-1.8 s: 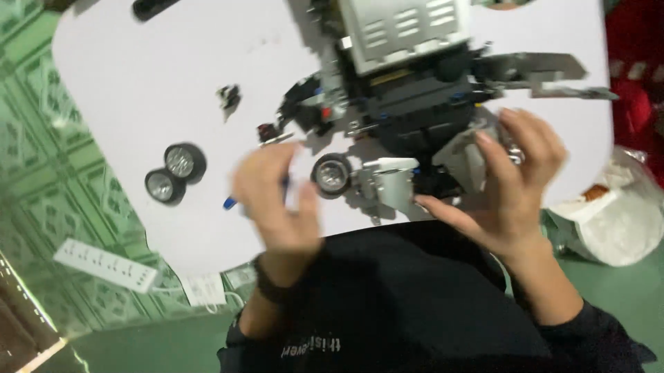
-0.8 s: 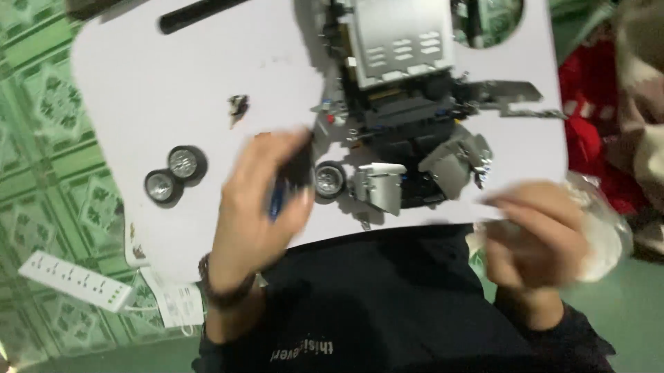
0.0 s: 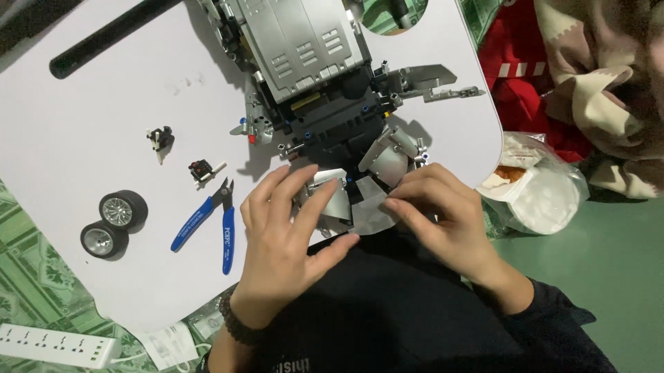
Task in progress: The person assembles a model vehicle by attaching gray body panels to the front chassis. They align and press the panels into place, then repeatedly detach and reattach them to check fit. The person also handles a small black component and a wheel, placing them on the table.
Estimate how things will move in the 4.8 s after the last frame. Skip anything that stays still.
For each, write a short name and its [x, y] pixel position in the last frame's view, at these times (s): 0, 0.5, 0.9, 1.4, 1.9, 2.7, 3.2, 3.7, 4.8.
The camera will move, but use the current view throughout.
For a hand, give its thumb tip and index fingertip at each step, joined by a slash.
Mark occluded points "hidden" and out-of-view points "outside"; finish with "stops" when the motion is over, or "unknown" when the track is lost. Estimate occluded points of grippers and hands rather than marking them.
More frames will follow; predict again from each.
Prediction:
gray tapered hood panel: [371, 210] [377, 211] [384, 216] [380, 237] [367, 233] [389, 234] [370, 266] [365, 251] [360, 249]
left hand: [354, 229]/[335, 184] [336, 220]/[326, 184] [335, 222]/[323, 183] [319, 224]/[323, 209] [328, 215]/[325, 202] [236, 206]/[233, 185] [212, 214]/[211, 201] [324, 238]/[320, 228] [297, 241]/[302, 241]
right hand: [389, 204]/[393, 200] [394, 208]/[396, 199] [402, 206]/[402, 198] [400, 225]/[396, 215] [386, 232]/[379, 216] [409, 223]/[399, 209] [379, 245]/[354, 238] [383, 239]/[362, 227] [380, 241]/[359, 225]

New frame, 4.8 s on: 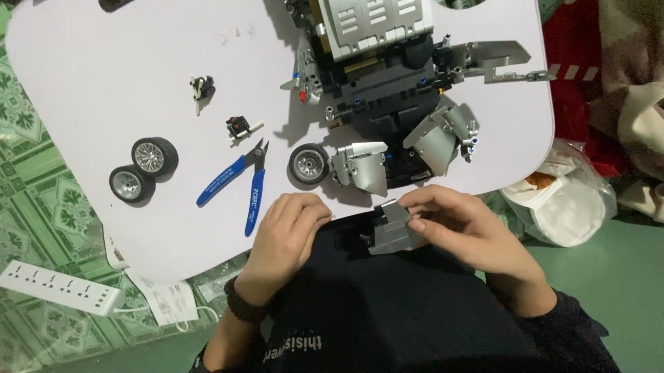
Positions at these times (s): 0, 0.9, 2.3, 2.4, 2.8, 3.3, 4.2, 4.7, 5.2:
gray tapered hood panel: [394, 230] [383, 229] [368, 219] [368, 220] [379, 236] [391, 233] [413, 196] [408, 190] [405, 183]
small silver piece: hidden [355, 211] [369, 208] [367, 208] [376, 230] [385, 230] hidden hidden hidden
left hand: [327, 214]/[332, 214] [343, 218]/[337, 193] [362, 210]/[375, 211] [362, 210]/[377, 211] [372, 235]/[373, 225] [374, 231]/[374, 223] [362, 167]/[363, 141] [369, 169]/[370, 139] [375, 167]/[380, 139]
right hand: [416, 224]/[396, 205] [400, 228]/[383, 201] [379, 227]/[371, 205] [382, 227]/[373, 205] [397, 240]/[387, 217] [404, 256]/[399, 221] [430, 209]/[424, 210] [426, 202]/[418, 205] [423, 193]/[420, 196]

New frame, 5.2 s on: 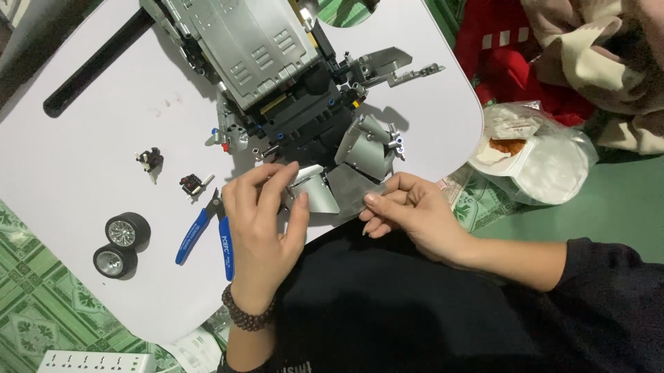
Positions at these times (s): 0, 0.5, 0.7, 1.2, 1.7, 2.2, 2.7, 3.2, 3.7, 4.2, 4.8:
left hand: [303, 191]/[299, 165] [319, 169]/[335, 164] [343, 180]/[330, 168] [343, 168]/[335, 162] [333, 198]/[322, 168] [333, 195]/[324, 163] [330, 195]/[295, 153] [321, 194]/[293, 153] [321, 181]/[319, 160] [358, 161]/[349, 137] [366, 139]/[364, 113]

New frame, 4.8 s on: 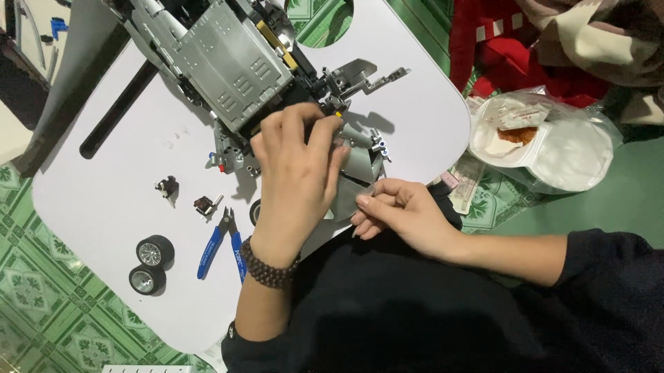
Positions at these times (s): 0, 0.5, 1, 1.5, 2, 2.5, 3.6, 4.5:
left hand: [342, 146]/[336, 123] [346, 142]/[347, 131] [342, 151]/[371, 112] [339, 143]/[368, 115] [342, 142]/[371, 124] [341, 144]/[369, 127] [349, 228]/[310, 180] [343, 216]/[320, 175]
right hand: [360, 199]/[355, 206] [362, 197]/[356, 204] [361, 198]/[357, 205] [361, 200]/[360, 211] [358, 198]/[358, 210] [360, 197]/[366, 212] [362, 197]/[370, 211] [335, 167]/[325, 155]

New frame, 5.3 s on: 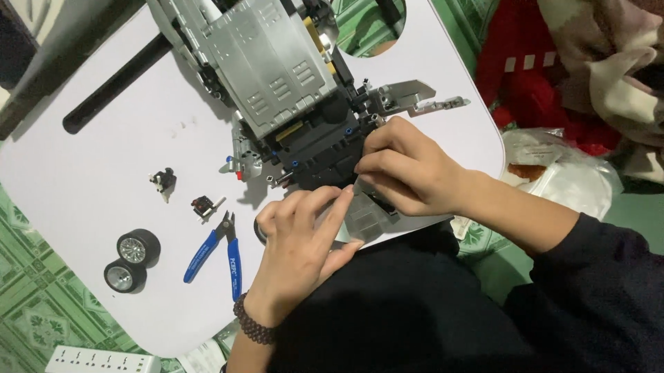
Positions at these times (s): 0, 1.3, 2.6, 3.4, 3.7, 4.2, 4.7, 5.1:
silver and black model car: [303, 119] [303, 119] [304, 118] [316, 115] [292, 113] [268, 147] [219, 182] [230, 170]
gray tapered hood panel: [365, 216] [365, 216] [381, 211] [403, 201] [403, 203] [431, 196] [416, 231] [438, 213]
left hand: [358, 238]/[349, 194] [355, 234]/[350, 190] [367, 273]/[339, 205] [342, 230]/[341, 206] [311, 264]/[316, 209] [237, 341]/[253, 267] [239, 357]/[267, 280] [238, 371]/[256, 290]
right hand: [366, 174]/[360, 166] [415, 174]/[405, 149] [390, 237]/[396, 169] [396, 207]/[423, 154] [408, 276]/[481, 143] [379, 251]/[560, 201] [405, 256]/[408, 271] [399, 241]/[381, 255]

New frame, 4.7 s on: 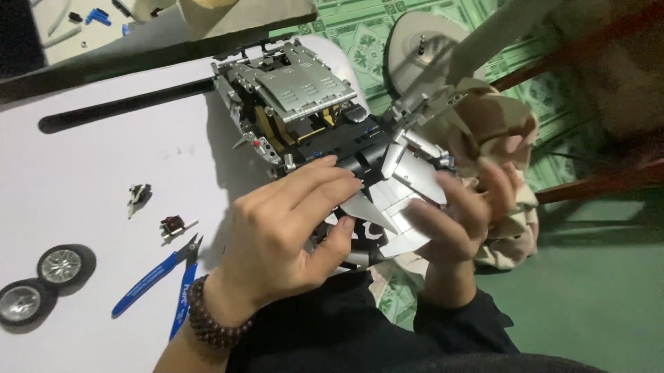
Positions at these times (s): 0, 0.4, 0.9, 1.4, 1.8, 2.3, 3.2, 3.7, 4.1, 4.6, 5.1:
silver and black model car: [334, 140] [326, 142] [329, 137] [348, 144] [353, 144] [351, 141] [358, 139] [360, 137] [365, 138] [361, 140] [356, 140]
gray tapered hood panel: [397, 216] [399, 218] [402, 205] [400, 204] [393, 198] [393, 192] [395, 170] [397, 163] [399, 162] [400, 166] [399, 170]
left hand: [352, 218]/[357, 190] [350, 227]/[359, 188] [308, 183]/[331, 177] [303, 197]/[313, 176] [354, 231]/[326, 176] [362, 234]/[338, 182] [372, 241]/[324, 159] [358, 210]/[320, 150] [375, 226]/[332, 182] [377, 238]/[331, 186] [370, 225]/[318, 185]
right hand: [408, 206]/[419, 199] [403, 200]/[399, 201] [387, 231]/[400, 181] [441, 244]/[400, 180] [419, 237]/[412, 198] [423, 230]/[416, 201] [450, 213]/[429, 179] [460, 194]/[439, 163] [469, 196]/[442, 167] [467, 196]/[438, 164] [457, 203]/[436, 169]

